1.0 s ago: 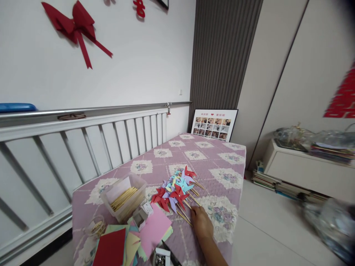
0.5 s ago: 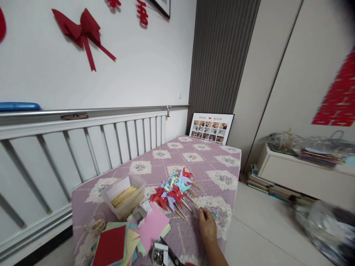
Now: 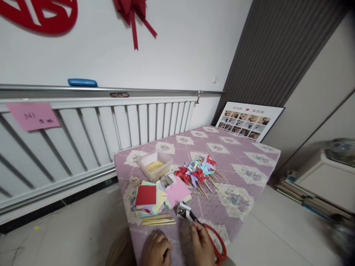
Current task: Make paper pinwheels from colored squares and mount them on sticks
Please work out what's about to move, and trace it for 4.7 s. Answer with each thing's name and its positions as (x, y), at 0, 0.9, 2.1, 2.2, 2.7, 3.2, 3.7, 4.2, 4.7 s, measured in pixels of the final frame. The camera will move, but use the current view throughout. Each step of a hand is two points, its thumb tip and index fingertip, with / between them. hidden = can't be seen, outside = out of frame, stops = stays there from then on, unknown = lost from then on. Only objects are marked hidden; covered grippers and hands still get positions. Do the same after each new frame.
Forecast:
red paper square: (146, 195) (148, 193) (149, 192) (149, 192) (147, 189) (146, 189) (165, 227) (168, 241) (168, 235)
left hand: (163, 252)/(171, 252) (148, 203)/(149, 196) (144, 196)/(147, 198) (143, 195)/(146, 198) (142, 194)/(144, 196) (142, 194)/(145, 194) (148, 231)/(159, 226) (152, 248)/(166, 244) (156, 236)/(155, 221)
right hand: (193, 227)/(191, 224) (172, 241)/(168, 241) (172, 241)/(169, 241) (172, 241)/(169, 241) (172, 241)/(169, 241) (172, 241)/(169, 242) (172, 242)/(168, 239) (174, 243)/(170, 236) (175, 240)/(173, 236)

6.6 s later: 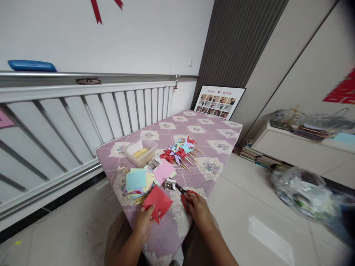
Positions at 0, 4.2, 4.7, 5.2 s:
red paper square: (158, 202) (156, 204) (151, 205) (159, 230)
red-handled scissors: (187, 195) (169, 247) (175, 238) (180, 230)
left hand: (155, 204)/(153, 204) (153, 207)/(151, 207) (149, 206)/(147, 205) (155, 225)/(157, 227)
right hand: (189, 202)/(186, 198) (163, 252)/(164, 257) unknown

